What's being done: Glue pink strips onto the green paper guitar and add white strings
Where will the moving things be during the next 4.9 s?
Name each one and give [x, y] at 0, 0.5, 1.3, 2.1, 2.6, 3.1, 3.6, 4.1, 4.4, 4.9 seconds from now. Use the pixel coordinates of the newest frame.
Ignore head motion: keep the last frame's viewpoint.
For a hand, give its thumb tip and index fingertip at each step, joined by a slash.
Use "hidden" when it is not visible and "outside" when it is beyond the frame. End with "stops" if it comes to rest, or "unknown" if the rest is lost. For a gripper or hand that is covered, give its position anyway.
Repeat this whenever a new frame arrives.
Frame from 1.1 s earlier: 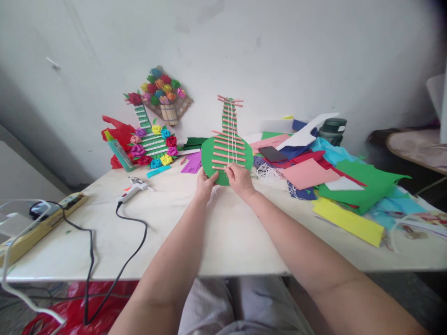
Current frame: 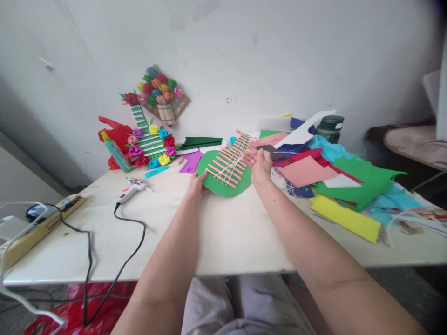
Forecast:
green paper guitar with pink strips: [230, 164] [233, 170] [233, 173] [224, 164] [219, 158] [208, 147] [204, 145] [204, 169] [196, 164] [202, 161]
white string: [235, 164] [235, 167] [233, 173] [230, 171] [227, 168] [224, 164] [225, 170] [237, 172] [234, 157] [242, 155]
left hand: [209, 172]/[208, 169] [203, 172]/[205, 171] [203, 175]/[204, 174] [193, 168]/[195, 167] [195, 169]/[195, 167] [201, 169]/[197, 164] [197, 166]/[204, 162] [185, 169]/[188, 167] [181, 170]/[182, 167] [191, 169]/[192, 167]
right hand: [261, 149]/[258, 152] [260, 147]/[257, 152] [243, 159]/[242, 162] [247, 156]/[245, 159] unknown

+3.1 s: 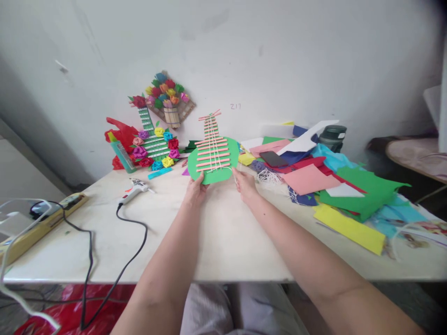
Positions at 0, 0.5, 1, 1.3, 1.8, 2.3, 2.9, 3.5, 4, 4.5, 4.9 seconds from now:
green paper guitar with pink strips: [212, 151] [209, 149] [207, 173] [199, 167] [206, 164] [206, 167] [217, 173] [223, 174] [224, 175] [224, 176] [220, 174]
white string: [228, 168] [229, 175] [241, 177] [238, 162] [246, 160] [244, 161] [248, 181] [243, 183] [240, 177] [244, 171] [252, 172]
left hand: [204, 173]/[201, 167] [201, 169]/[207, 166] [189, 172]/[191, 170] [185, 173]/[186, 170] [195, 172]/[196, 170] [191, 171]/[192, 170] [201, 173]/[202, 171] [209, 173]/[210, 172] [211, 173]/[212, 174] [209, 175]/[209, 174] [205, 174]/[204, 171]
right hand: [233, 168]/[238, 177] [235, 172]/[240, 174] [244, 170]/[251, 174] [244, 164]/[245, 172] [238, 171]/[245, 175] [243, 170]/[249, 175] [246, 160]/[242, 169] [240, 163]/[239, 170] [238, 163]/[236, 171] [244, 160]/[242, 168] [254, 172]/[255, 176]

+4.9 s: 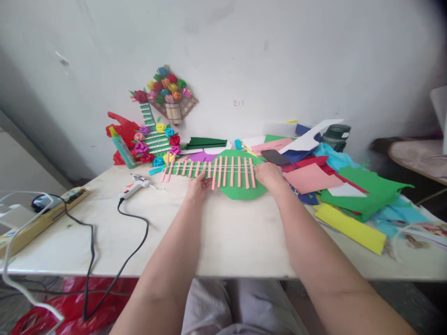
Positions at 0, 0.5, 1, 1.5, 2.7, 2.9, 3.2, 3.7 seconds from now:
green paper guitar with pink strips: [221, 171] [219, 173] [215, 173] [214, 172] [212, 171] stops
white string: [254, 169] [251, 172] [247, 173] [252, 173] [253, 171] [249, 170] [245, 168] [245, 168]
right hand: [256, 170]/[257, 174] [252, 174]/[253, 179] [246, 173]/[247, 173] [252, 163]/[253, 167] [259, 160]/[262, 164] [254, 169]/[251, 164] [245, 168]/[245, 171] [245, 164]/[242, 169]

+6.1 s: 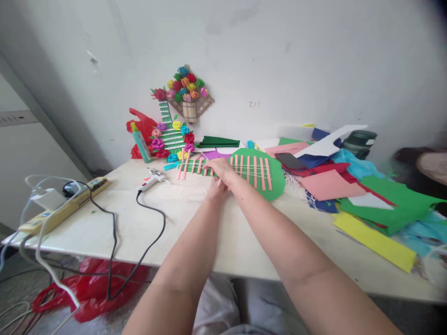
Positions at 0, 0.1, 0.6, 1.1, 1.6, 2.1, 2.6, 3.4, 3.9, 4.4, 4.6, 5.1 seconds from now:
green paper guitar with pink strips: [237, 168] [238, 169] [233, 171] [233, 171] [233, 172] [234, 173] [233, 173] [225, 170] [227, 171] stops
white string: [219, 178] [224, 175] [249, 168] [272, 186] [262, 175] [262, 173] [259, 171] [265, 171] [261, 171] [247, 171] [244, 173] [240, 175]
left hand: [228, 167]/[223, 170] [234, 175]/[227, 177] [231, 174]/[228, 174] [229, 174]/[225, 171] [228, 174]/[225, 170] [229, 176]/[225, 172] [229, 175]/[225, 171] [219, 173]/[216, 169] [223, 174]/[219, 170] [225, 174]/[222, 168] stops
right hand: [204, 165]/[204, 170] [209, 161]/[209, 167] [247, 151]/[243, 158] [268, 167]/[268, 167] [261, 171]/[262, 172] [259, 170]/[262, 175] [258, 165]/[258, 173] [266, 169]/[268, 176] [261, 167]/[262, 174] [245, 173]/[250, 181] [243, 174]/[247, 183] [239, 177]/[241, 183]

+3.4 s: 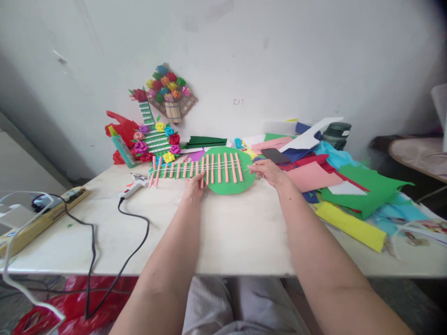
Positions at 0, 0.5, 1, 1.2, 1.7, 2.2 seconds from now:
white string: [249, 168] [246, 168] [232, 170] [229, 172] [226, 174] [218, 164]
left hand: [204, 173]/[201, 169] [208, 174]/[205, 170] [210, 174]/[207, 168] [211, 174]/[208, 169] stops
right hand: [249, 166]/[252, 173] [245, 164]/[247, 171] [230, 171]/[235, 179] [228, 172]/[233, 181] [225, 176]/[228, 182] [217, 162]/[219, 166]

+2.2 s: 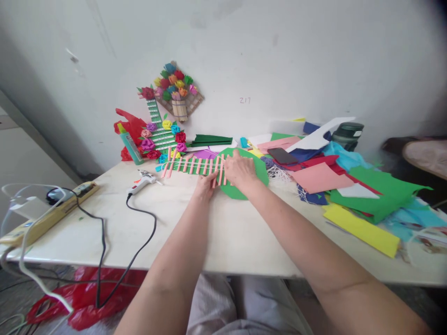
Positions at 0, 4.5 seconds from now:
white string: [225, 163] [232, 151]
right hand: [225, 161]/[226, 165] [239, 162]/[231, 161]

